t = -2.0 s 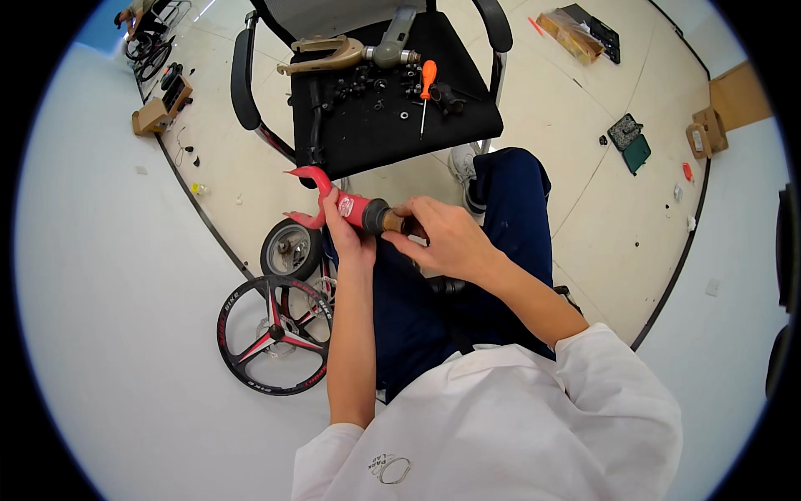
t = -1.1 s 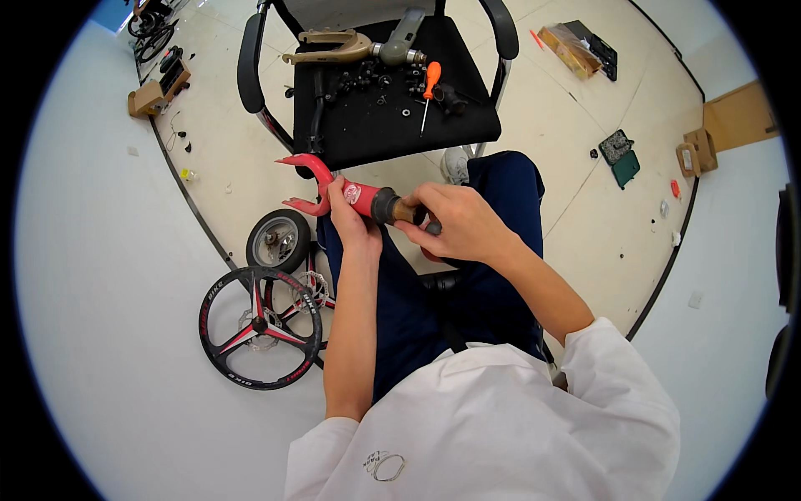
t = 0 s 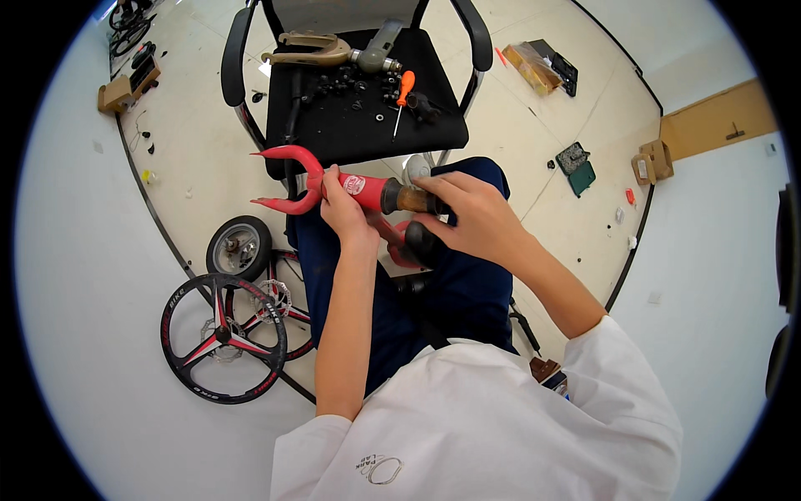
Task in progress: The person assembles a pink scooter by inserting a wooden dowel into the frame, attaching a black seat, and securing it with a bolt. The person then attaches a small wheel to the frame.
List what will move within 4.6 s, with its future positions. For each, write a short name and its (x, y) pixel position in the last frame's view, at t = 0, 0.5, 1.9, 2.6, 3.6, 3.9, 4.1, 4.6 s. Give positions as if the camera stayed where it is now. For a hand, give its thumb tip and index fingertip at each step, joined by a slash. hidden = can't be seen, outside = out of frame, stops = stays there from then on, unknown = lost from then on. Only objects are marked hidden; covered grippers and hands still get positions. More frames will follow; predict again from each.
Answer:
pink bike frame with fork and black seat: (363, 189) (363, 192) (383, 191) (388, 191) (396, 193) (396, 191) (392, 192) (386, 193)
black headset locknut: (436, 203) hidden (451, 205) hidden hidden hidden hidden (456, 212)
dark metal headset cone ring: (392, 195) (390, 198) (415, 198) (422, 196) (432, 199) (428, 199) (423, 200) (417, 199)
left hand: (332, 165)/(342, 174) (332, 168)/(340, 174) (349, 166)/(358, 175) (355, 167)/(363, 173) (376, 174)/(379, 177) (373, 173)/(377, 175) (369, 173)/(373, 176) (362, 174)/(368, 176)
right hand: (424, 221)/(421, 184) (396, 222)/(401, 183) (416, 218)/(425, 183) (411, 216)/(426, 190) (424, 218)/(432, 184) stops

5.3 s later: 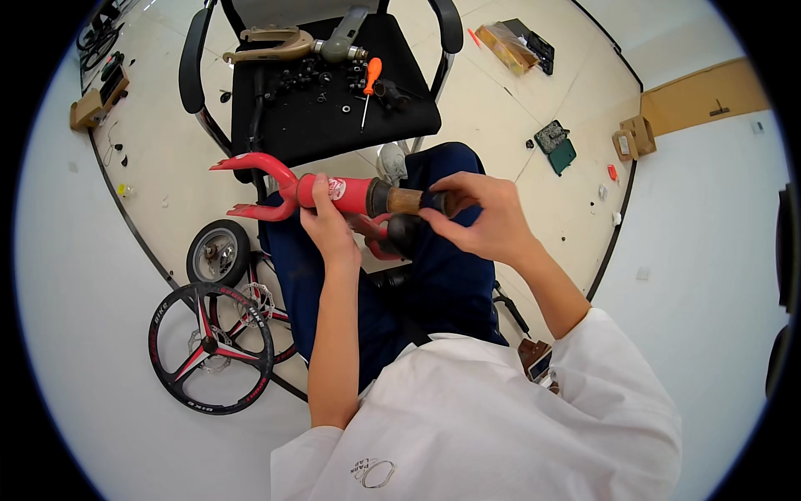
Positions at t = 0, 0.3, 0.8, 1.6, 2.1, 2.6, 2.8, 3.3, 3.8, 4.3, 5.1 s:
pink bike frame with fork and black seat: (345, 193) (328, 197) (339, 197) (355, 195) (343, 195) (328, 198) (319, 201) (305, 190) (312, 198) (343, 191) (357, 189)
black headset locknut: (433, 202) (433, 146) hidden hidden hidden hidden hidden hidden hidden hidden hidden
dark metal headset cone ring: (378, 198) (360, 201) (374, 200) (396, 201) (423, 203) (387, 104) (385, 112) (358, 97) stops
left hand: (318, 175)/(327, 178) (302, 181)/(310, 182) (312, 180)/(321, 182) (322, 175)/(333, 178) (312, 178)/(323, 179) (300, 181)/(311, 182) (294, 182)/(305, 185) (276, 177)/(290, 180) (294, 178)/(308, 182) (316, 173)/(326, 175) (326, 168)/(335, 174)
right hand: (428, 218)/(438, 189) (418, 158)/(430, 139) (369, 222)/(382, 187) (403, 223)/(396, 190) (424, 221)/(428, 196) (367, 116)/(383, 96) (374, 118)/(381, 107) (374, 202)/(371, 193) (385, 225)/(388, 187) (387, 219)/(390, 192) (398, 210)/(406, 185)

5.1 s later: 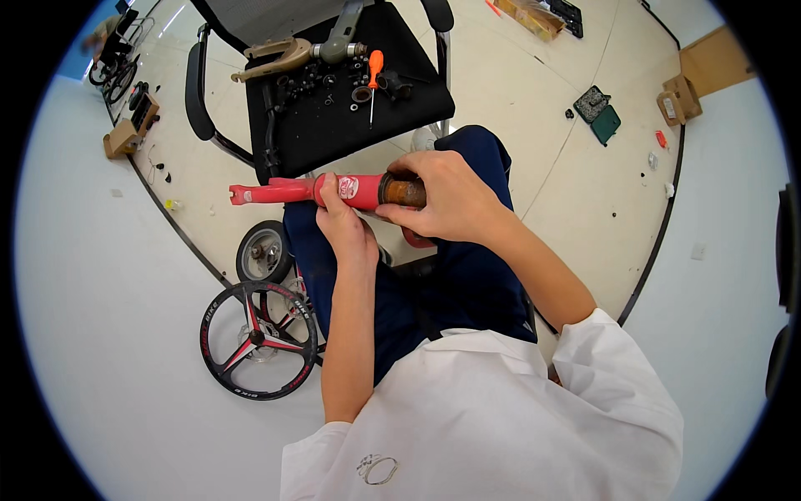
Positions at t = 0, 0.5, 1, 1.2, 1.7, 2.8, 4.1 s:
right hand: (391, 211)/(400, 182) (398, 211)/(381, 184) (384, 215)/(391, 173) (390, 213)/(395, 172) (402, 213)/(406, 168) (408, 207)/(412, 176) (398, 217)/(404, 177)

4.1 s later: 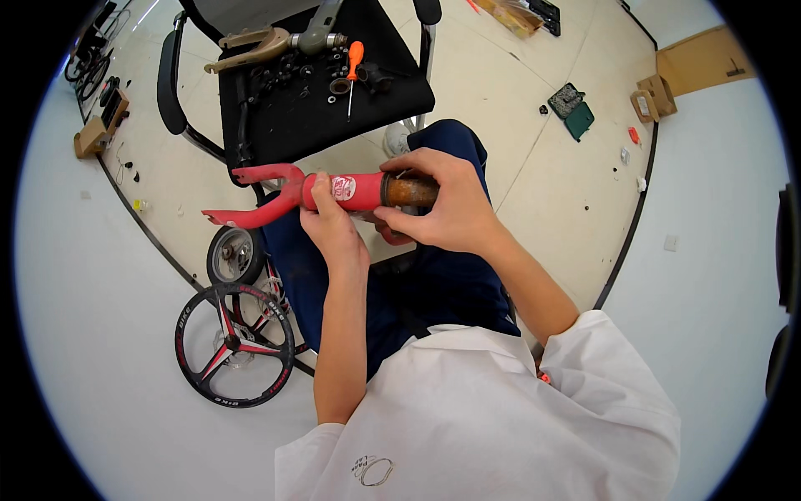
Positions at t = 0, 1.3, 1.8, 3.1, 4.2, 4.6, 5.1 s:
right hand: (385, 213)/(391, 171) (405, 214)/(396, 171) (403, 213)/(398, 169) (401, 210)/(392, 170) (385, 201)/(389, 158) (389, 211)/(387, 165) (401, 212)/(379, 176)

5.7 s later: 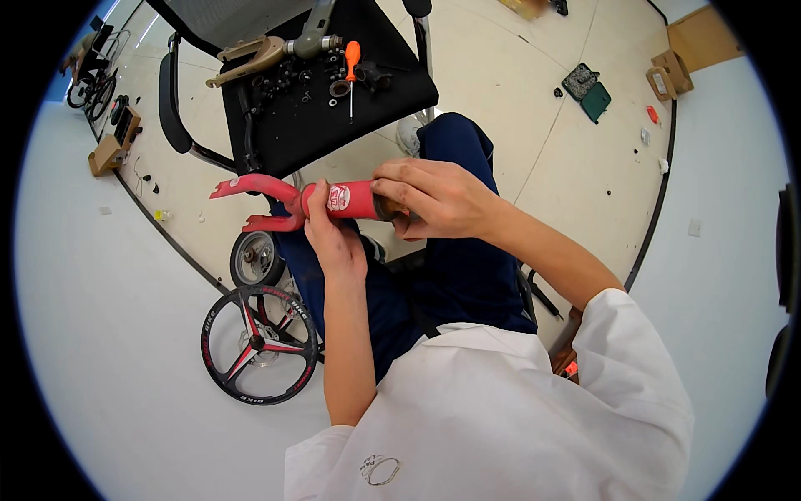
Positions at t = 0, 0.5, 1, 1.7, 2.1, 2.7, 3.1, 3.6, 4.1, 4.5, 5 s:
pink bike frame with fork and black seat: (348, 199) (347, 199) (350, 199) (350, 201) (368, 198) (376, 196) (377, 196) (369, 197) (357, 205) (371, 210) (355, 211)
left hand: (316, 184)/(319, 185) (317, 184)/(319, 184) (318, 185)/(322, 183) (318, 184)/(323, 185) (332, 180)/(340, 185) (338, 180)/(343, 182) (339, 179)/(346, 181) (334, 180)/(342, 182) (325, 191)/(329, 193) (334, 194)/(346, 195) (322, 199)/(328, 198)
right hand: (406, 211)/(378, 184) (403, 210)/(380, 186) (401, 212)/(379, 190) (400, 215)/(376, 192) (418, 211)/(401, 187) (421, 212)/(408, 184) (422, 213)/(413, 183) (412, 221)/(404, 184) (403, 210)/(394, 193) (415, 227)/(407, 195) (402, 212)/(386, 197)

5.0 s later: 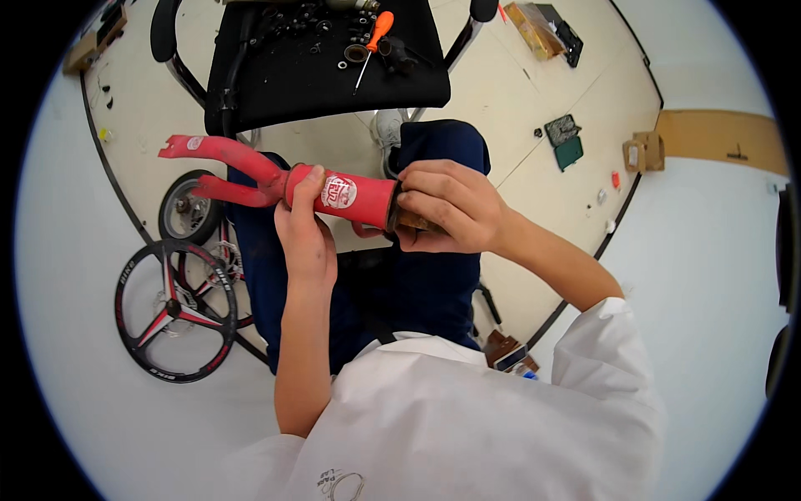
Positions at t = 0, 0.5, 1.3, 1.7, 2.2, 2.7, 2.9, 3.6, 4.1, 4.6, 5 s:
pink bike frame with fork and black seat: (350, 197) (323, 187) (367, 177) (368, 169) (355, 162) (320, 159) (307, 160) (300, 153) (257, 150) (241, 147) hidden
left hand: (311, 170)/(314, 170) (288, 164)/(301, 164) (329, 150)/(339, 153) (331, 146)/(349, 150) (318, 139)/(341, 145) (288, 139)/(308, 139) (273, 144)/(298, 139) (267, 139)/(290, 131) (237, 129)/(263, 130) (200, 122)/(232, 114) (269, 47)/(244, 2)
right hand: (405, 214)/(406, 195) (383, 225)/(391, 172) (423, 210)/(431, 174) (424, 204)/(431, 168) (414, 187)/(416, 167) (505, 119)/(416, 145) (513, 120)/(430, 133) (390, 171)/(385, 156) (343, 221)/(347, 181) (324, 217)/(331, 187) (342, 175)/(358, 121)

